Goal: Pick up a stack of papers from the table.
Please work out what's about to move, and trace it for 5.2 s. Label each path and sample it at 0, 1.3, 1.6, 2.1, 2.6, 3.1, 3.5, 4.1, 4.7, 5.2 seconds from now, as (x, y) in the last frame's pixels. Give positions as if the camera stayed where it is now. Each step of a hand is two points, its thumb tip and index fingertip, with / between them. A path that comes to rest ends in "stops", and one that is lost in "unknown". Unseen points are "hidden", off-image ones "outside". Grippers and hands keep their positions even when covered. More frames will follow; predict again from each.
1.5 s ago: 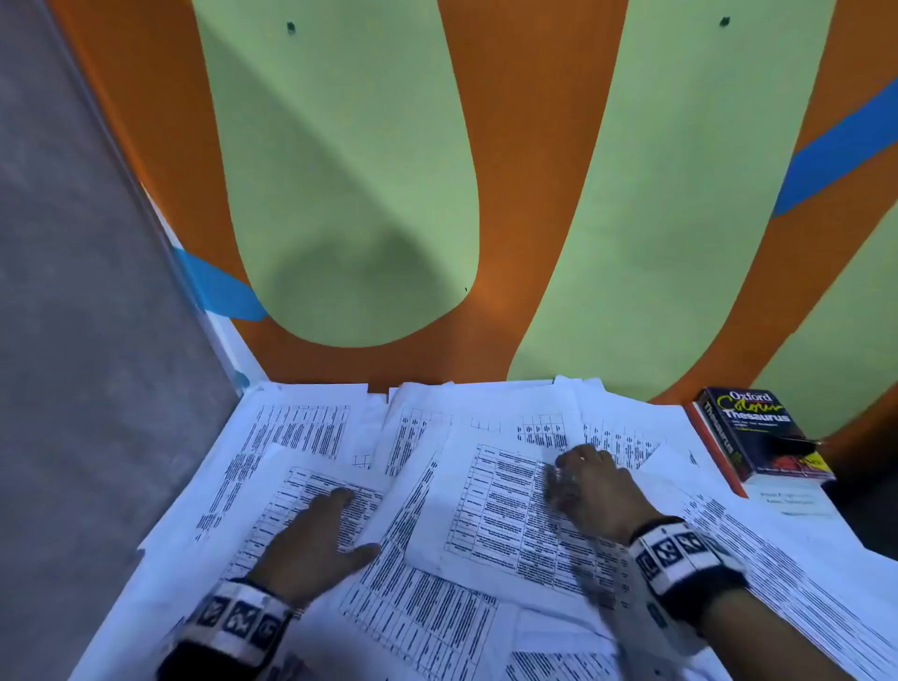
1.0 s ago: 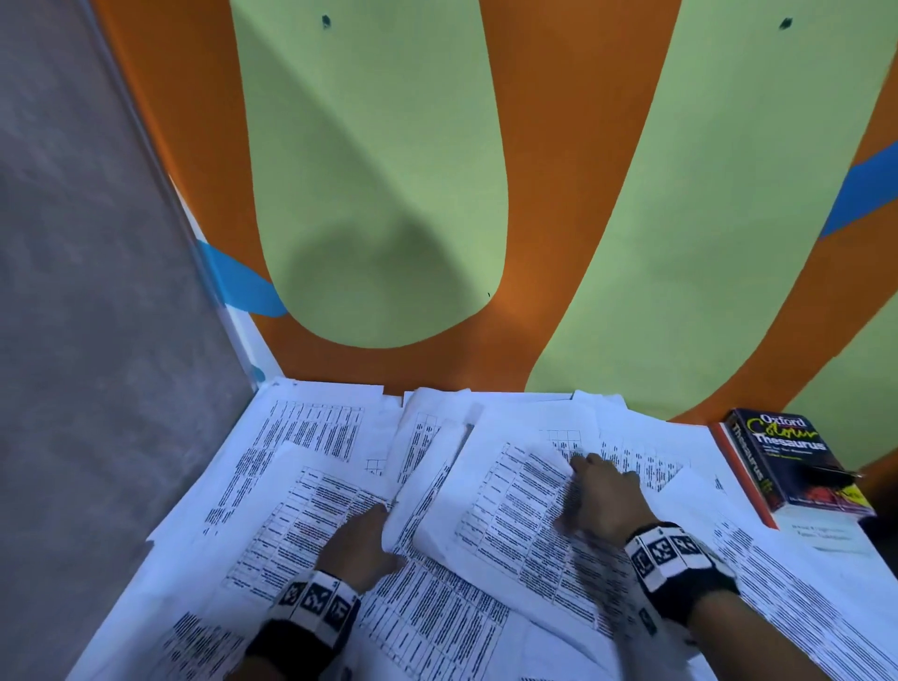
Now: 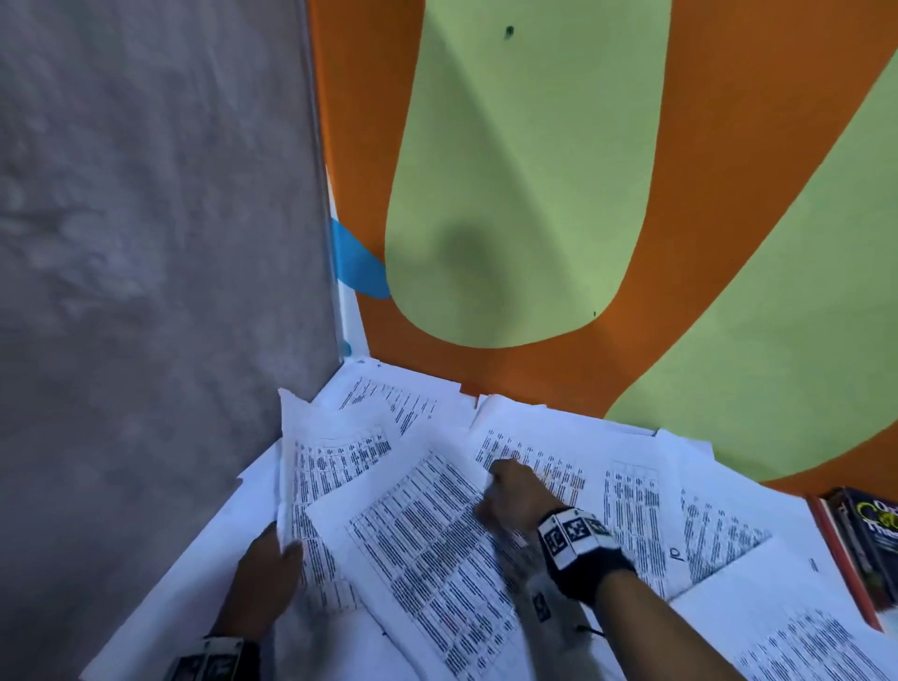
stack of printed papers: (334, 484) (525, 441) (543, 417) (556, 423) (560, 416) (554, 404) (556, 392) (451, 355) (411, 379) (407, 402)
printed paper sheets: (793, 632) (793, 632) (793, 632) (793, 632) (793, 632) outside outside (838, 543) (608, 582) (724, 522)
left hand: (304, 541)/(284, 535) (451, 417)/(451, 394) (499, 384)/(466, 341) (517, 389)/(500, 366) (531, 417)/(500, 416) (522, 411)/(472, 438) (533, 408)/(485, 434) (444, 372)/(411, 417) (408, 403)/(380, 449) (396, 412)/(380, 407)
right hand: (489, 497)/(492, 498) (600, 445)/(601, 434) (615, 412)/(648, 364) (622, 430)/(649, 390) (633, 447)/(638, 424) (761, 592)/(765, 556) outside (888, 517)/(885, 535) (634, 554)/(686, 542) (787, 499)/(796, 521)

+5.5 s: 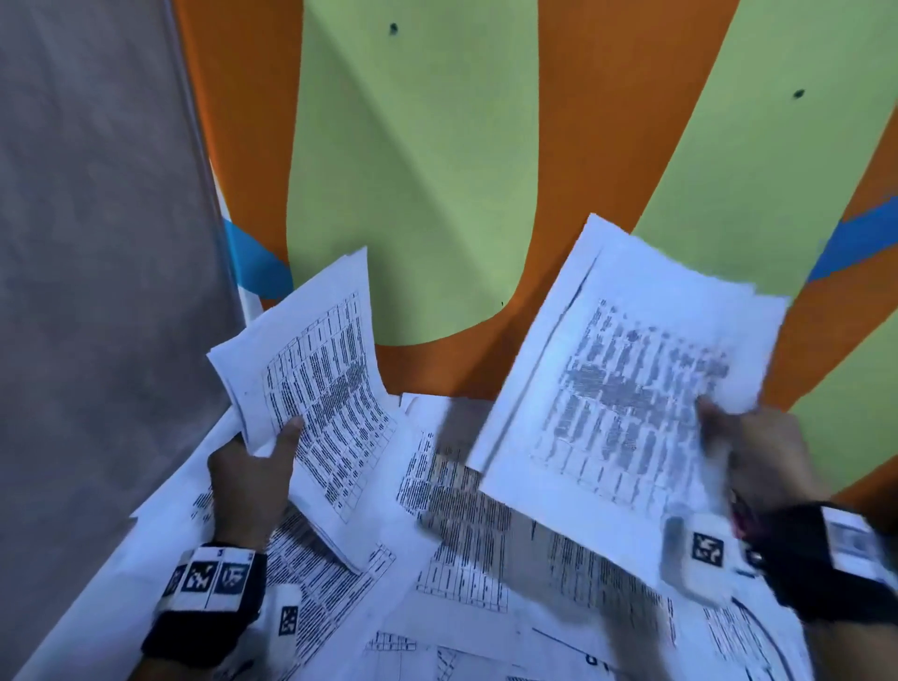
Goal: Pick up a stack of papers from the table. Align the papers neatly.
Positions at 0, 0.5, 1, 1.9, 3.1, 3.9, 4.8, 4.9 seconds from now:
stack of printed papers: (316, 400) (296, 413) (200, 406) (161, 444) (379, 397) (439, 423) (473, 406) (471, 405)
printed paper sheets: (631, 400) (457, 518) (582, 393) (318, 576) (537, 375) hidden hidden hidden
left hand: (302, 415)/(284, 405) (274, 430)/(258, 425) (182, 421)/(167, 463) (118, 474)/(111, 484) (358, 369)/(366, 356) (364, 348)/(396, 380) (442, 377)/(419, 360) (438, 376)/(418, 369)
right hand: (699, 395)/(701, 408) (513, 503)/(521, 502) (639, 376)/(633, 396) (405, 528)/(411, 533) (598, 341)/(596, 320) (500, 404)/(501, 406) (549, 369)/(586, 324) (551, 373)/(561, 356)

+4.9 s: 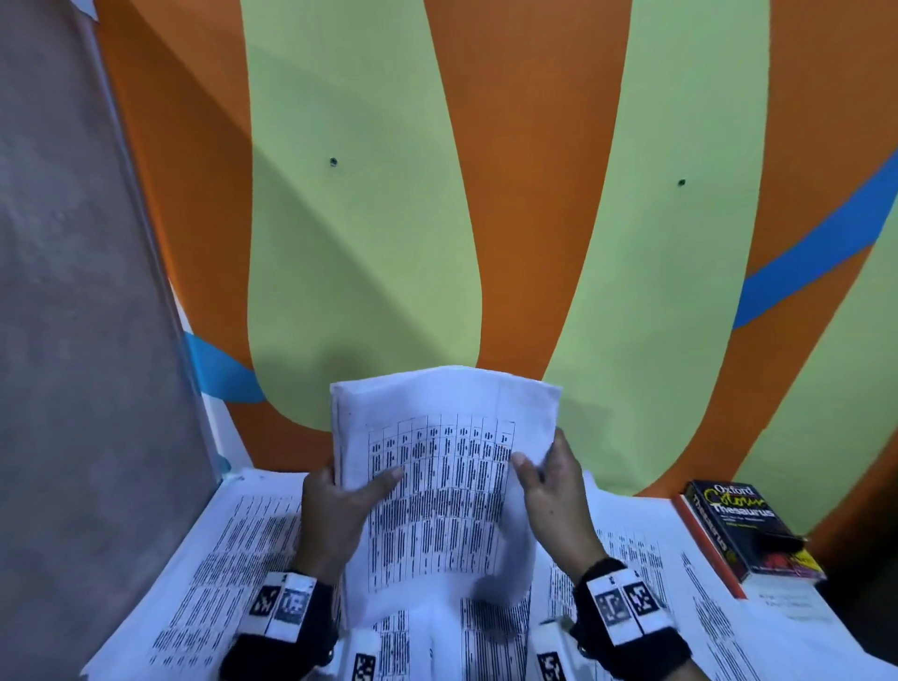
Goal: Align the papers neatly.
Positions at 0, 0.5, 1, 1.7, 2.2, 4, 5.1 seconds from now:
stack of printed papers: (441, 494) (438, 487) (420, 484) (342, 485) (324, 494) (126, 529) (134, 539)
printed paper sheets: hidden hidden (571, 608) (622, 606) (530, 611) (295, 604) (333, 641)
left hand: (404, 470)/(385, 463) (411, 477)/(387, 460) (383, 488)/(343, 536) (303, 504)/(286, 550) (289, 516)/(262, 570) (61, 582)/(64, 607) (54, 587)/(48, 660)
right hand: (515, 449)/(523, 431) (509, 452)/(523, 425) (520, 524)/(542, 488) (669, 580)/(681, 584) (573, 571)/(587, 585) (313, 596)/(329, 583) (392, 626)/(410, 622)

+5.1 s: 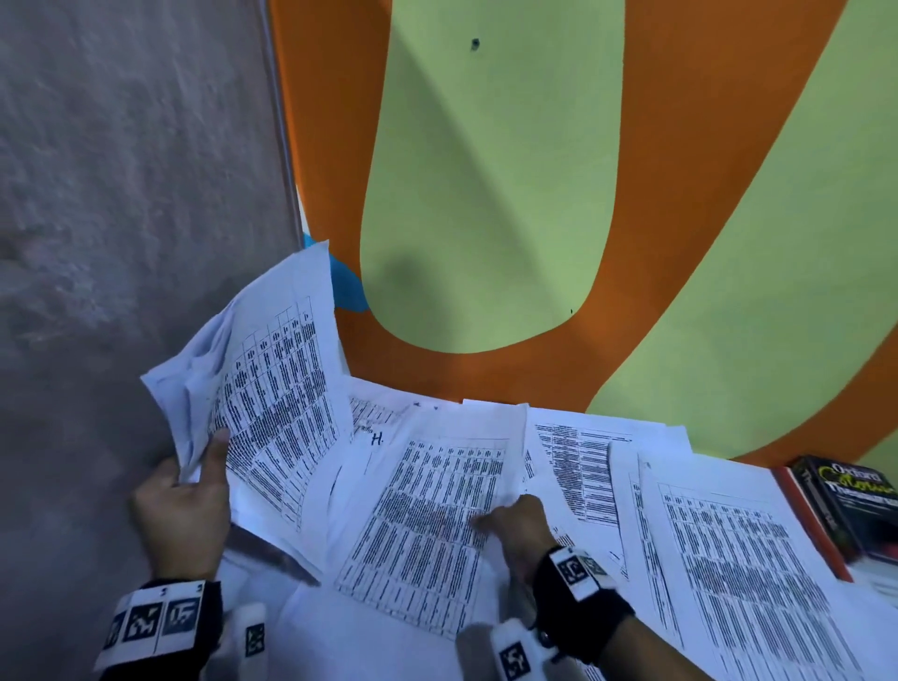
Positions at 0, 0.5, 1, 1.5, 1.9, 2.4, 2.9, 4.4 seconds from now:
stack of printed papers: (269, 407) (323, 384) (498, 442) (528, 409) (517, 409) (516, 403) (518, 368) (335, 355)
printed paper sheets: (424, 527) (524, 396) hidden hidden hidden hidden hidden hidden
left hand: (216, 431)/(207, 489) (299, 398)/(285, 440) (453, 432)/(434, 408) (492, 406)/(462, 422) (481, 381)/(448, 384) (479, 373)/(475, 358) (472, 387)/(457, 381) (297, 371)/(293, 377)
right hand: (476, 526)/(496, 526) (578, 393)/(571, 362) (561, 428)/(560, 394) (598, 382)/(682, 307) (586, 353)/(640, 267) (598, 373)/(600, 346) (612, 366)/(613, 344) (612, 590)/(617, 581)

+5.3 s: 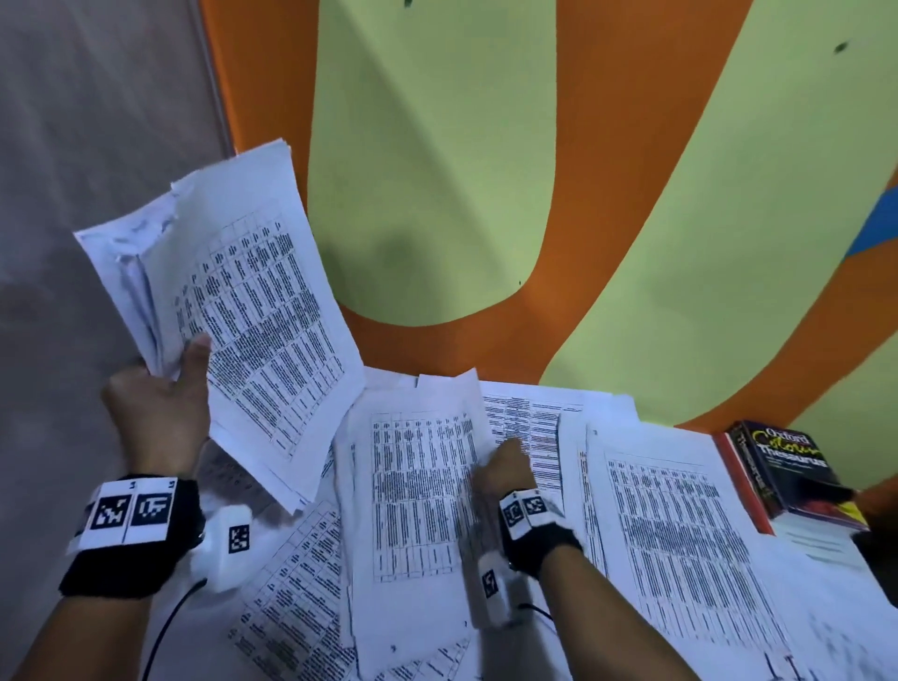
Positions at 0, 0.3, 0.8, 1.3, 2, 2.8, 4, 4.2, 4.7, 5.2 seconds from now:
stack of printed papers: (253, 326) (280, 323) (313, 323) (401, 341) (446, 405) (532, 382) (528, 361) (527, 379) (522, 375) (527, 385)
printed paper sheets: (418, 506) (413, 506) (613, 475) (672, 534) (614, 422) hidden hidden hidden hidden hidden
left hand: (207, 331)/(197, 344) (238, 327)/(236, 348) (269, 317)/(267, 336) (368, 336)/(356, 350) (434, 375)/(422, 399) (500, 372)/(464, 370) (491, 325)/(482, 305) (493, 347)/(486, 323) (485, 348)/(467, 320) (494, 379)/(471, 401)
right hand: (478, 467)/(503, 454) (457, 476)/(487, 455) (668, 477)/(681, 484) (748, 534)/(758, 539) (678, 437)/(664, 421) (599, 369)/(671, 323) (611, 348)/(630, 327) (607, 362)/(634, 327) (614, 362)/(636, 338) (681, 511)/(699, 495)

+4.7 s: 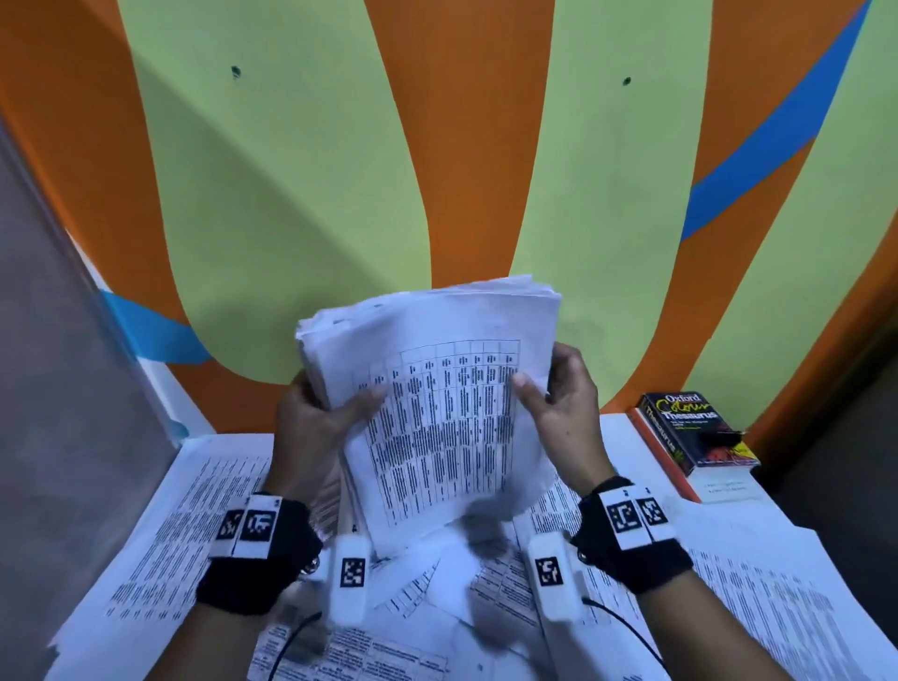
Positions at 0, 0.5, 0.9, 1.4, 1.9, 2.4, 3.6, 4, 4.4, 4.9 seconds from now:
stack of printed papers: (435, 414) (446, 419) (458, 411) (477, 417) (462, 412) (391, 394) (270, 411) (234, 420) (238, 429) (340, 441)
printed paper sheets: (765, 604) (765, 604) outside (789, 678) (833, 582) (584, 566) hidden (477, 478) (493, 430) (467, 421)
left hand: (391, 398)/(368, 373) (411, 423)/(394, 450) (430, 425)/(400, 468) (448, 431)/(426, 467) (435, 422)/(414, 459) (371, 408)/(347, 452) (251, 432)/(246, 452) (212, 443)/(206, 455) (214, 452)/(209, 474) (353, 416)/(358, 420)
right hand: (517, 379)/(531, 353) (611, 498)/(623, 477) (780, 657)/(893, 656) (795, 652)/(897, 663) outside (623, 522)/(658, 513) unknown

